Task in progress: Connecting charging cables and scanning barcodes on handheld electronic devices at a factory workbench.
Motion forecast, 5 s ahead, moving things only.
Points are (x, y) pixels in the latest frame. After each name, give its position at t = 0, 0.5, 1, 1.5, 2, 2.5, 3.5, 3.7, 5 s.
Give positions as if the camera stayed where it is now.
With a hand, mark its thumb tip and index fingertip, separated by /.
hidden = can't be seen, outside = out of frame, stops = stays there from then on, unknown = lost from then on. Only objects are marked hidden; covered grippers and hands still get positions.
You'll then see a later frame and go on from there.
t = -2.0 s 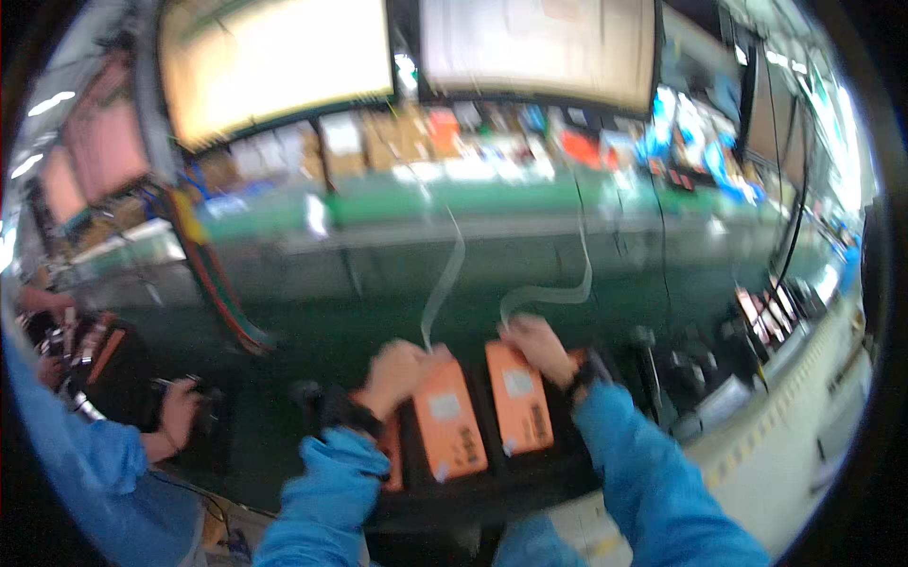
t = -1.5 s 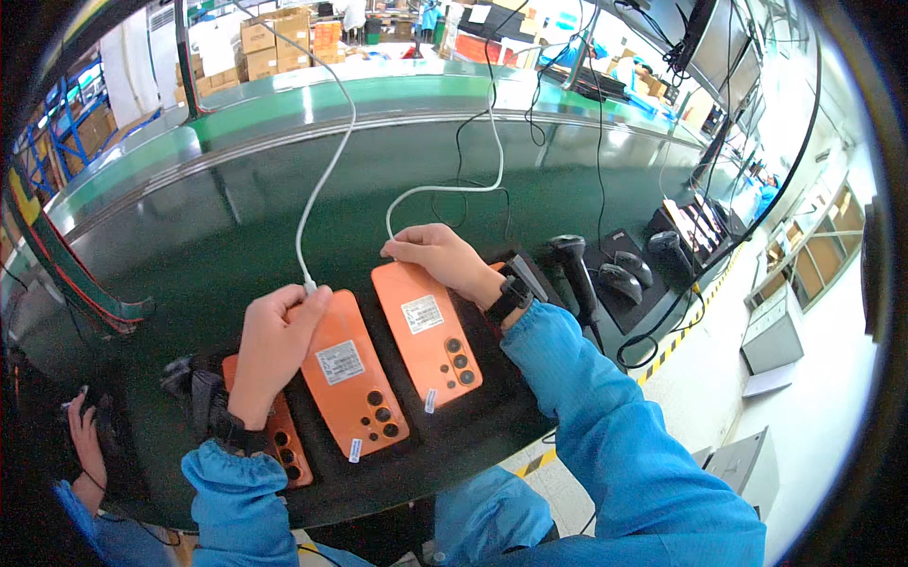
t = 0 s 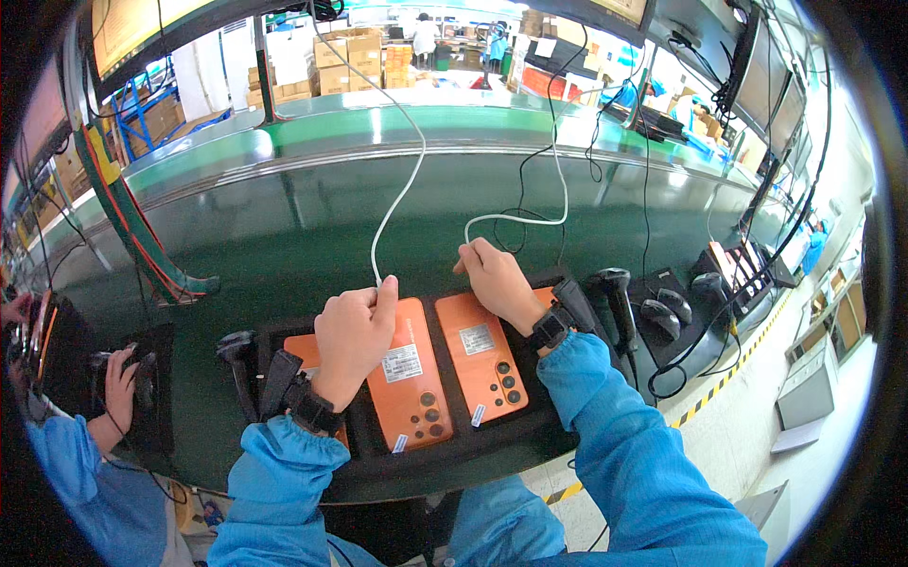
white charging cable: (420, 160) (413, 166) (419, 172) (432, 183) (429, 198) (278, 247) (265, 208) stops
white charging cable: (559, 221) (544, 227) (543, 227) (542, 227) (542, 229) (552, 233) (561, 252) (558, 253) (567, 248)
left hand: (392, 280)/(373, 318) (390, 281)/(378, 311) (382, 282)/(372, 312) (407, 291)/(391, 311) (409, 292)/(395, 303) (416, 297)/(391, 280) (449, 336)/(439, 324) (444, 337)/(437, 328) (443, 358)/(441, 316)
right hand: (465, 249)/(467, 261) (455, 265)/(462, 274) (452, 268)/(460, 274) (453, 268)/(461, 273) (452, 274)/(457, 279) (468, 272)/(476, 273) (465, 286)/(477, 293) (467, 281)/(479, 286) (490, 273)/(504, 267)

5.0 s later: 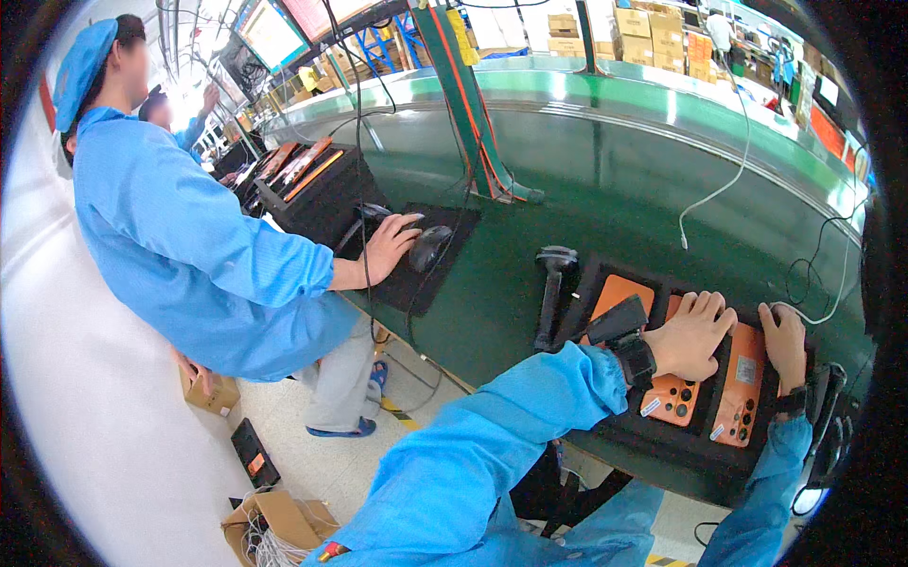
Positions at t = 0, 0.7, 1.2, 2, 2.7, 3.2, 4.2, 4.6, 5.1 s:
left hand: (704, 361)/(723, 322) (711, 343)/(720, 316) stops

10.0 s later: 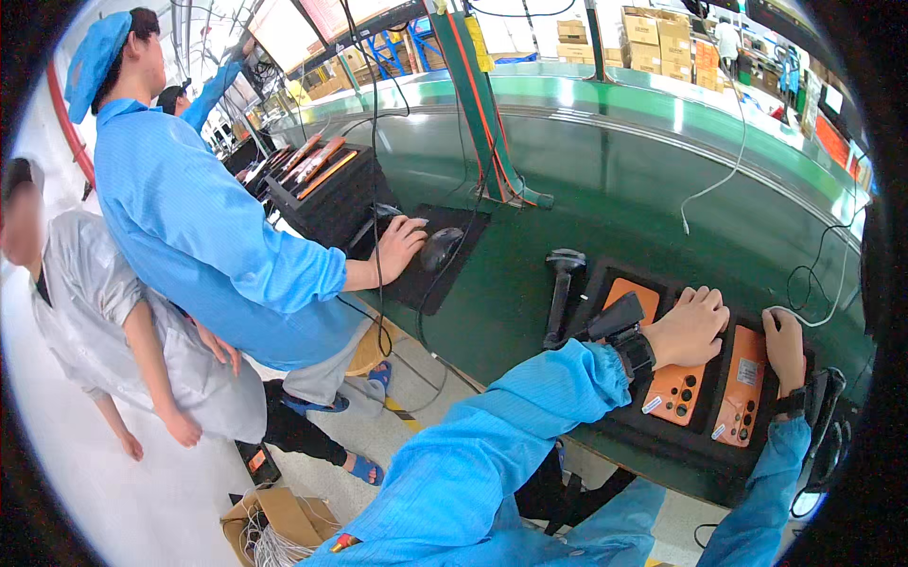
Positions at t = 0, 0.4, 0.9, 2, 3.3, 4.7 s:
white charging cable: (823, 322) (823, 320) (823, 318) (824, 317) (826, 304) (849, 221)
left hand: (713, 343)/(713, 329) (713, 340)/(713, 326) (713, 339)/(712, 325) (711, 339)/(711, 326) (698, 310)/(698, 277) (662, 304)/(650, 278)
right hand: (769, 313)/(770, 313) (769, 309)/(770, 309) (769, 309)/(770, 309) (768, 309)/(769, 310) (753, 304)/(756, 295) outside/(656, 566)

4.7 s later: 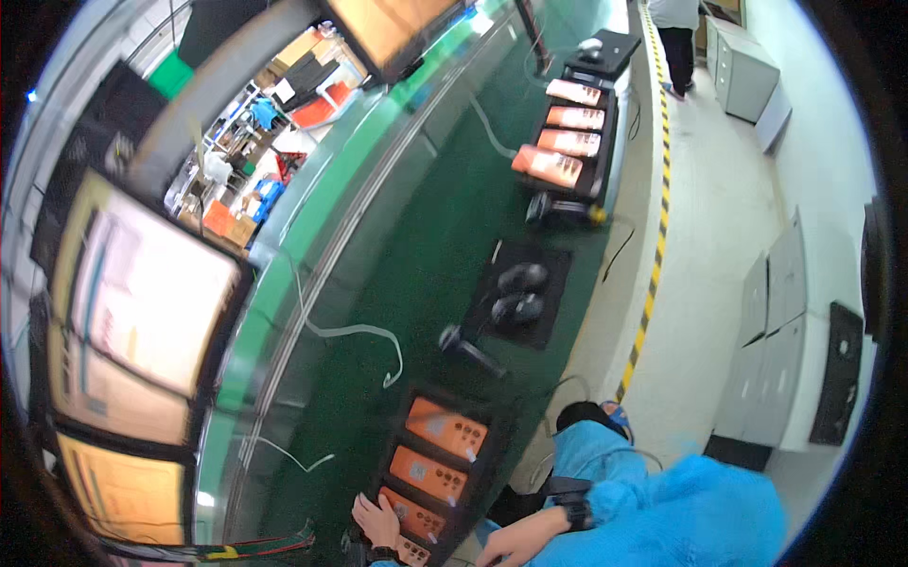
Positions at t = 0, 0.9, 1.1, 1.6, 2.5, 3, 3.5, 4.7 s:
white charging cable: (536, 60) (536, 60) (536, 60) (536, 60) (572, 53) (575, 63) (575, 63) (551, 65)
black handheld barcode scanner: (587, 78) (587, 78) (587, 78) (587, 78) (587, 78) (566, 96) stops
left hand: (376, 497)/(361, 497) (581, 274)/(588, 272) (594, 209)/(593, 215) (586, 156)/(591, 165) (570, 148)/(528, 153) (564, 146)/(527, 155) (561, 155)/(528, 155) (571, 137)/(566, 141)
right hand: outside (613, 165)/(612, 168) (576, 125)/(578, 127) (536, 124)/(547, 123) (576, 102)/(580, 94) (585, 108)/(578, 104) (581, 109)/(577, 110) (574, 122)/(575, 128)

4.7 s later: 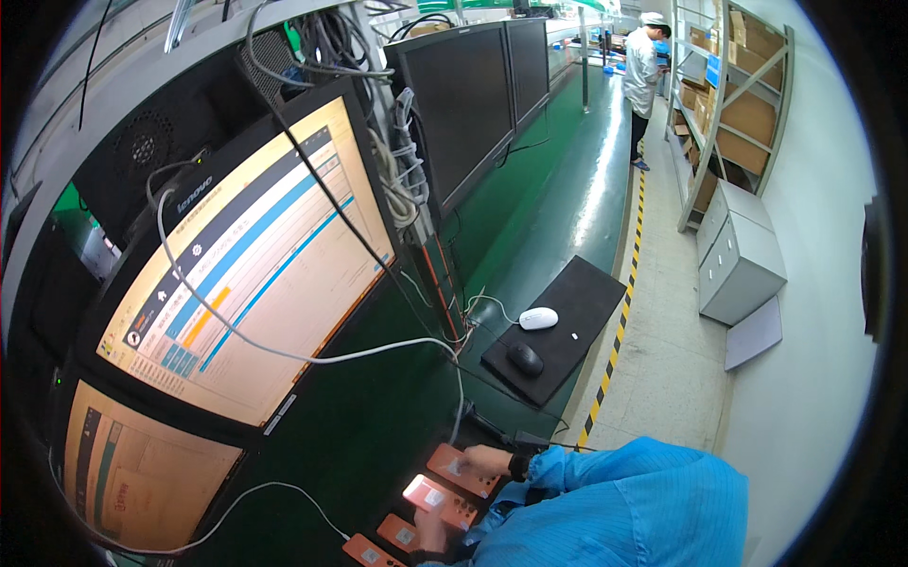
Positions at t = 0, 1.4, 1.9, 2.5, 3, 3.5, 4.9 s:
white charging cable: (263, 486) (263, 486) (269, 480) (279, 504) (293, 520) (300, 518) (295, 479)
white charging cable: (460, 383) (404, 436) (382, 443) stops
black handheld barcode scanner: outside outside outside outside outside (410, 558) outside
left hand: (442, 498)/(440, 490) (434, 538)/(430, 535) outside outside outside (440, 552)/(438, 553) outside
right hand: (460, 471)/(461, 471) (438, 478)/(422, 463) (358, 524)/(367, 519) (366, 515)/(372, 511) (420, 518)/(398, 500) (413, 519)/(398, 505) (429, 519)/(435, 500)

